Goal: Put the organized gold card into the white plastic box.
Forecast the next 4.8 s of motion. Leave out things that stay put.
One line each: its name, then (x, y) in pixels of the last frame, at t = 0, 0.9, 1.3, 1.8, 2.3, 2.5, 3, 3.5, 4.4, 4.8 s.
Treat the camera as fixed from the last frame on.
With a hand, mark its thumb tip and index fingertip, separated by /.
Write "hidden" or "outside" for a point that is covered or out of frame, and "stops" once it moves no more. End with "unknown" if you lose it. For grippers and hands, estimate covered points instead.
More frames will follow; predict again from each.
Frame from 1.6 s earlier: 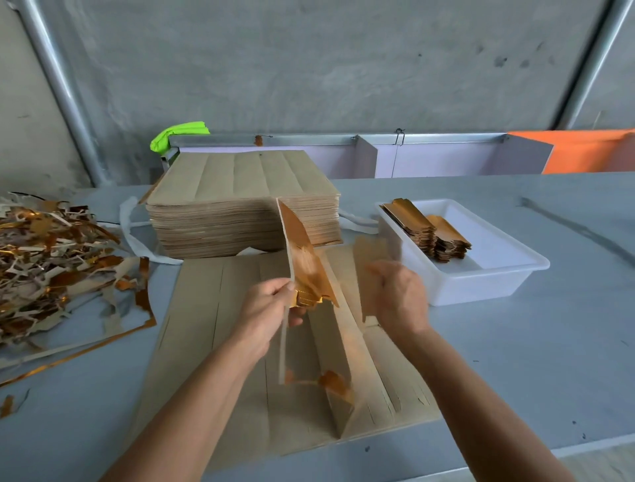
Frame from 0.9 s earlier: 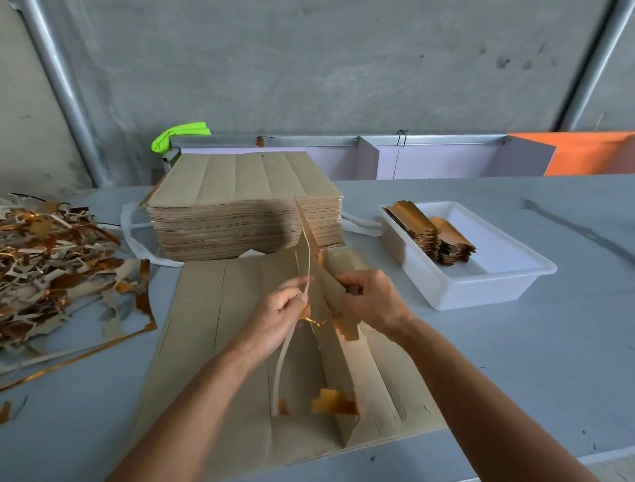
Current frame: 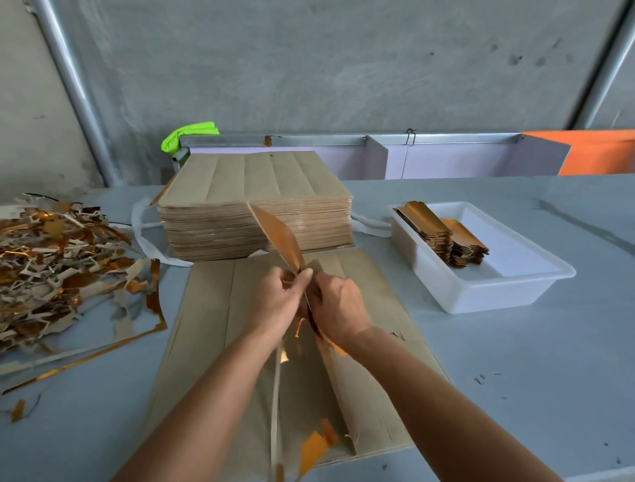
bunch of die-cut gold cards: (321, 313) (343, 285) (319, 250) (312, 268) (318, 224) (324, 252) (308, 261) (348, 283) (307, 254) (319, 253)
large die-cut gold cardboard sheet: (303, 353) (288, 341) (288, 347) (288, 343) (286, 339) (288, 340) (288, 345) (287, 341) (283, 333) (280, 333)
left hand: (311, 266)/(301, 282) (227, 265)/(228, 285) (258, 263)/(267, 256) (261, 246)/(275, 255) (306, 260)/(288, 283) (282, 256)/(289, 261) (284, 244)/(280, 257) (245, 228)/(258, 251) (288, 240)/(286, 267) (258, 224)/(259, 212)
right hand: (315, 285)/(314, 295) (354, 265)/(342, 256) (324, 255)/(316, 250) (311, 253)/(311, 263) (315, 232)/(318, 227) (322, 236)/(325, 246) (304, 275)/(309, 275) (365, 271)/(358, 276) (302, 252)/(303, 255) (321, 239)/(319, 256)

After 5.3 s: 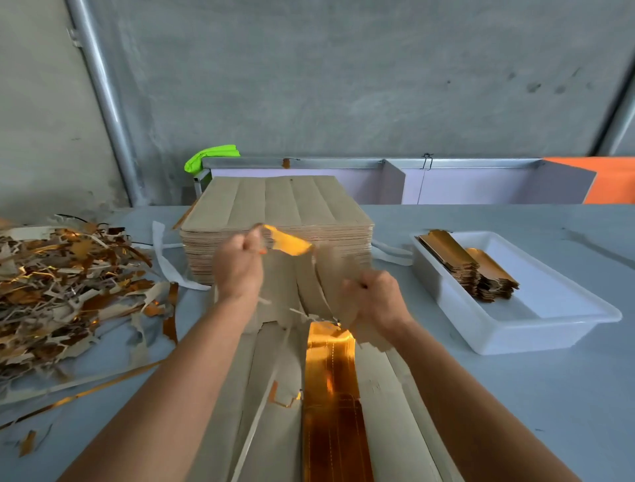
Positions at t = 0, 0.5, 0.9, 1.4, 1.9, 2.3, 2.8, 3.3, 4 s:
bunch of die-cut gold cards: (349, 293) (398, 292) (390, 296) (448, 272) (459, 258) (423, 301) (389, 367) (373, 370) (371, 359)
large die-cut gold cardboard sheet: (306, 378) (308, 386) (307, 388) (306, 390) (304, 388) (304, 392) (314, 401) (307, 399) (303, 401)
left hand: (252, 226)/(262, 250) (244, 292)/(259, 281) (346, 348)/(318, 346) (314, 348)/(304, 334) (312, 357)/(303, 339) (314, 349)/(308, 347) (329, 349)/(325, 351) (344, 330)/(345, 336) (308, 349)/(307, 328)
right hand: (350, 277)/(346, 286) (408, 280)/(418, 261) (397, 285)/(410, 253) (463, 275)/(478, 239) (476, 266)/(493, 227) (441, 289)/(443, 261) (368, 332)/(372, 331) (357, 332)/(351, 338) (370, 348)/(372, 347)

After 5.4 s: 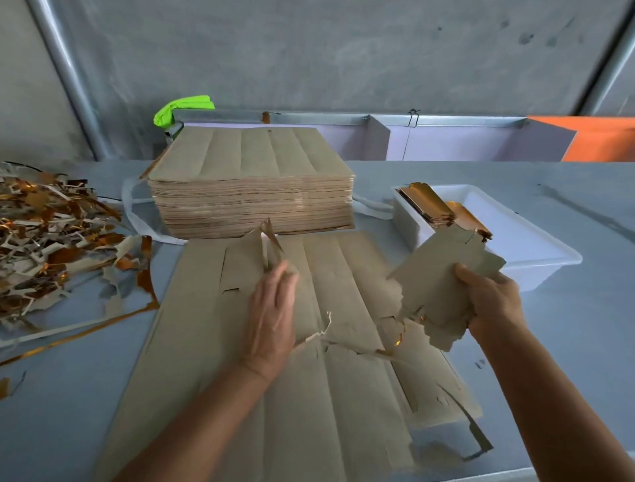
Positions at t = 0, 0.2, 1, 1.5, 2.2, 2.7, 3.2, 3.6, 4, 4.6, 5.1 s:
bunch of die-cut gold cards: (443, 283) (439, 292) (449, 303) (408, 283) (447, 275) (427, 304) (365, 321) (362, 336) (454, 304) (385, 325) (360, 287)
large die-cut gold cardboard sheet: (273, 358) (272, 357) (265, 361) (264, 365) (259, 361) (256, 371) (264, 361) (224, 355) (212, 359) (219, 360) (229, 344)
left hand: (280, 300)/(290, 275) (343, 330)/(346, 313) (225, 302)/(238, 297) (370, 280)/(358, 284) (354, 346)/(342, 331) (335, 373)/(329, 355) (326, 312)/(318, 306) (340, 354)/(307, 322) (330, 383)/(312, 344) (284, 342)/(272, 347) (270, 263)/(255, 262)
right hand: (454, 260)/(464, 262) (450, 268)/(459, 268) (454, 278)/(466, 276) (412, 264)/(410, 255) (443, 261)/(454, 251) (423, 297)/(424, 279) (356, 296)/(354, 308) (363, 316)/(363, 318) (455, 283)/(466, 282) (388, 301)/(392, 296) (364, 268)/(385, 231)

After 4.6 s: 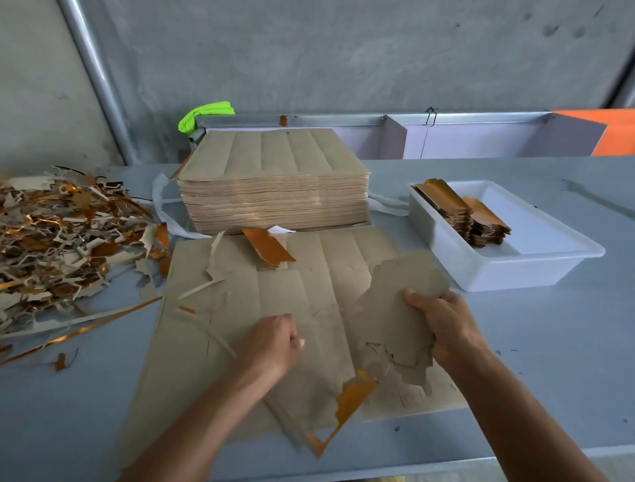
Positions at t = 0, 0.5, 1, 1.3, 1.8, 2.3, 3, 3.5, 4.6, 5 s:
bunch of die-cut gold cards: (399, 313) (375, 278) (333, 249) (348, 253) (333, 245) (390, 233) (402, 214) (384, 249) (377, 252) (415, 238)
large die-cut gold cardboard sheet: (243, 343) (251, 332) (270, 314) (269, 315) (288, 313) (295, 324) (293, 321) (302, 318) (301, 328) (304, 329)
left hand: (303, 329)/(292, 334) (289, 256)/(275, 256) (344, 270)/(340, 261) (351, 280)/(349, 256) (303, 205)/(301, 194) (226, 234)/(227, 241) (358, 286)/(344, 267) (316, 243)/(327, 238) (370, 319)/(339, 281) (345, 322)/(331, 324)
right hand: (402, 290)/(406, 285) (379, 260)/(399, 225) (337, 237)/(324, 210) (341, 227)/(335, 246) (335, 240)/(332, 232) (386, 226)/(394, 226) (399, 212)/(405, 204) (374, 247)/(377, 242) (379, 242)/(389, 244) (417, 227)/(423, 234)

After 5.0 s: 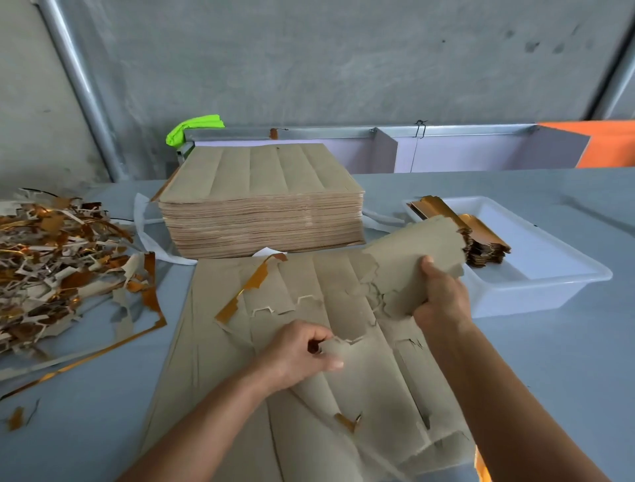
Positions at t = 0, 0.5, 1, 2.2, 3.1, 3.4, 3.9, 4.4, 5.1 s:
bunch of die-cut gold cards: (415, 264) (390, 298) (352, 339) (451, 307) (402, 325) (410, 327) (400, 308) (375, 366) (358, 389)
large die-cut gold cardboard sheet: (298, 373) (287, 373) (277, 375) (276, 365) (267, 365) (267, 377) (280, 377) (298, 388) (278, 386)
left hand: (343, 361)/(328, 366) (311, 324)/(317, 315) (314, 309)/(306, 316) (324, 387)/(339, 369) (385, 342)/(372, 319) (349, 393)/(348, 353) (357, 355)/(368, 358) (340, 340)/(346, 323) (308, 354)/(304, 326)
right hand: (417, 253)/(423, 259) (381, 288)/(386, 290) (344, 319)/(342, 325) (449, 299)/(453, 301) (387, 318)/(396, 300) (397, 318)/(406, 300) (400, 303)/(387, 241) (351, 358)/(345, 335) (326, 373)/(338, 372)

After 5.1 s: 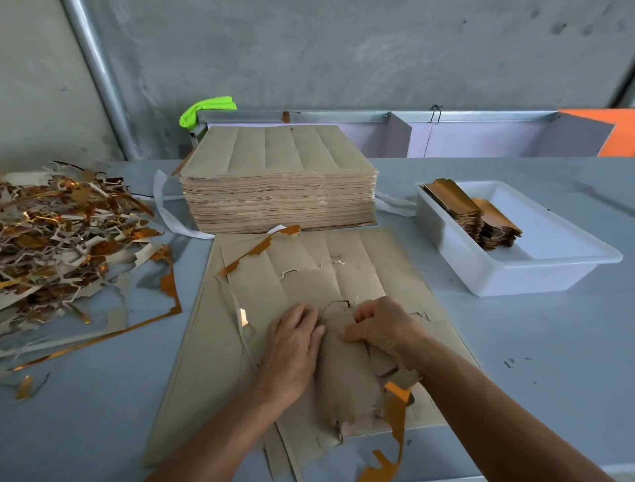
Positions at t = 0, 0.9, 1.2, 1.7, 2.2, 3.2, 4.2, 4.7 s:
bunch of die-cut gold cards: (367, 353) (397, 367) (440, 283) (349, 295) (356, 299) (385, 264) (381, 251) (395, 218)
large die-cut gold cardboard sheet: (293, 348) (294, 348) (306, 350) (313, 347) (314, 356) (300, 317) (295, 289) (292, 253)
left hand: (321, 320)/(318, 296) (309, 299)/(309, 274) (290, 293)/(290, 277) (316, 287)/(316, 270) (302, 296)/(309, 289) (312, 267)/(301, 255) (307, 262)/(301, 259) (306, 253)/(306, 260)
right hand: (338, 337)/(349, 337) (374, 340)/(380, 347) (455, 264)/(457, 254) (335, 262)/(334, 269) (364, 287)/(365, 286) (394, 253)/(423, 210) (393, 239)/(381, 226) (401, 203)/(392, 203)

